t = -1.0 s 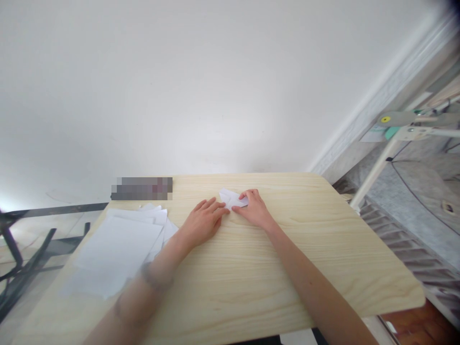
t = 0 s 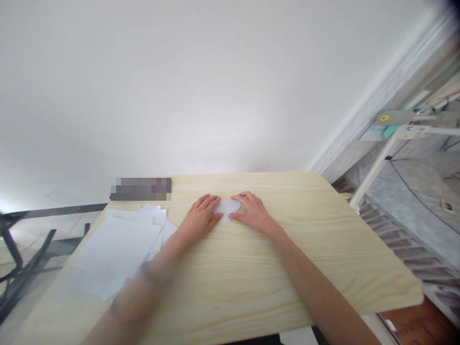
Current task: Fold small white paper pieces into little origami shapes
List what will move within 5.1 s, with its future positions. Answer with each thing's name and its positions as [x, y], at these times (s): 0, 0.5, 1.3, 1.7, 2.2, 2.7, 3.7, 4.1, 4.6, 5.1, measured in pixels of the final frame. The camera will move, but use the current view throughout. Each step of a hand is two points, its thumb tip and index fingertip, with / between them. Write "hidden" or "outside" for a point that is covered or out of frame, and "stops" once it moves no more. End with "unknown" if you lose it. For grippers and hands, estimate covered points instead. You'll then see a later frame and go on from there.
left hand: [221, 214]/[223, 200] [221, 215]/[223, 200] [221, 214]/[221, 198] [221, 215]/[224, 203] [221, 215]/[223, 207] [222, 214]/[222, 209] [214, 209]/[212, 213] [215, 212]/[216, 202] [217, 208]/[213, 202] [220, 209]/[214, 199]
right hand: [231, 216]/[231, 199] [231, 212]/[230, 200] [232, 211]/[229, 202] [233, 211]/[232, 207] [232, 212]/[226, 207] [232, 214]/[227, 211] [235, 209]/[236, 213] [230, 214]/[232, 210] [233, 209]/[233, 209] [231, 208]/[234, 192]

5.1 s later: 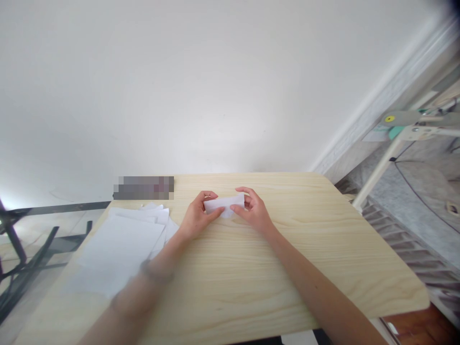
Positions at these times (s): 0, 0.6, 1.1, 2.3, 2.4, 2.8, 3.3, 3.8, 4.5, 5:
left hand: [223, 209]/[216, 198] [225, 213]/[219, 196] [225, 213]/[219, 199] [222, 210]/[224, 204] [222, 211]/[226, 203] [221, 214]/[228, 201] [222, 209]/[221, 206] [222, 210]/[223, 208] [222, 208]/[220, 199] [217, 202]/[214, 198]
right hand: [233, 208]/[237, 192] [229, 213]/[231, 198] [230, 213]/[229, 203] [235, 209]/[235, 205] [237, 207]/[236, 203] [239, 206]/[238, 201] [234, 211]/[230, 203] [241, 216]/[230, 199] [238, 205]/[234, 204] [243, 199]/[241, 205]

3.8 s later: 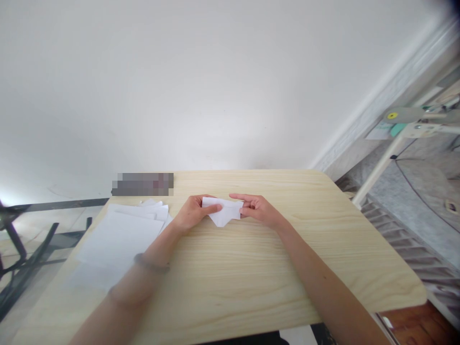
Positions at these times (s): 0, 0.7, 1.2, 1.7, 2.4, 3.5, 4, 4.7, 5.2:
small folded white paper: [224, 210] [225, 205] [228, 201] [227, 199] [226, 200] [225, 202] stops
left hand: [222, 207]/[222, 205] [221, 205]/[219, 196] [216, 199]/[214, 195] [215, 197]/[215, 195] [215, 205]/[218, 201] [218, 206]/[220, 206] [216, 209]/[222, 206] [217, 206]/[220, 203] [217, 205]/[219, 204]
right hand: [241, 213]/[230, 196] [238, 202]/[234, 201] [243, 196]/[241, 202] [241, 199]/[240, 201] [241, 201]/[238, 200] [238, 204]/[233, 205] [241, 209]/[234, 206] [233, 210]/[230, 202] [233, 207]/[230, 202]

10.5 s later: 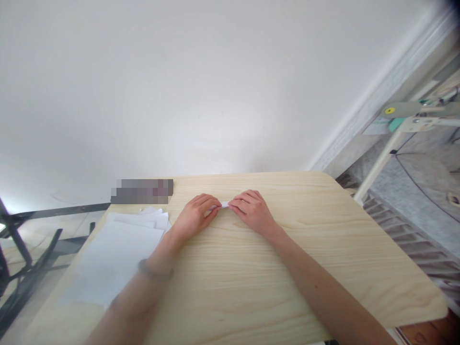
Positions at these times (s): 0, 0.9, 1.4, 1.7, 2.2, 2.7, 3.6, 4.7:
left hand: [219, 210]/[222, 207] [217, 212]/[221, 212] [215, 211]/[220, 207] [221, 215]/[225, 212] [221, 214]/[223, 214] [215, 210]/[217, 209] [217, 207]/[217, 207] [213, 205]/[212, 205]
right hand: [232, 208]/[229, 207] [233, 209]/[229, 211] [237, 208]/[234, 209] [230, 213]/[226, 214] [228, 214]/[233, 214] [239, 211]/[242, 207] [236, 211]/[239, 210] [244, 200]/[243, 203]

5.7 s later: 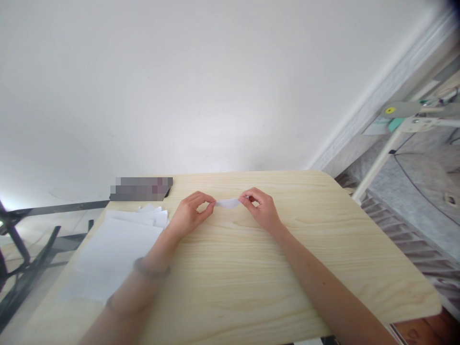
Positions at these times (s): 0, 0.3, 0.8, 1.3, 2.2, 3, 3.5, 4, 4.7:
left hand: [213, 205]/[216, 205] [210, 201]/[213, 200] [217, 206]/[219, 193] [215, 202]/[215, 200] [214, 201]/[213, 201] [217, 206]/[220, 204] [217, 203]/[216, 197] [218, 205]/[219, 201] [219, 208]/[223, 204]
right hand: [242, 199]/[241, 201] [241, 200]/[240, 200] [234, 210]/[231, 207] [237, 205]/[236, 200] [236, 205]/[234, 201] [234, 205]/[230, 205] [238, 202]/[234, 199] [234, 205]/[229, 195] [232, 207]/[231, 207]

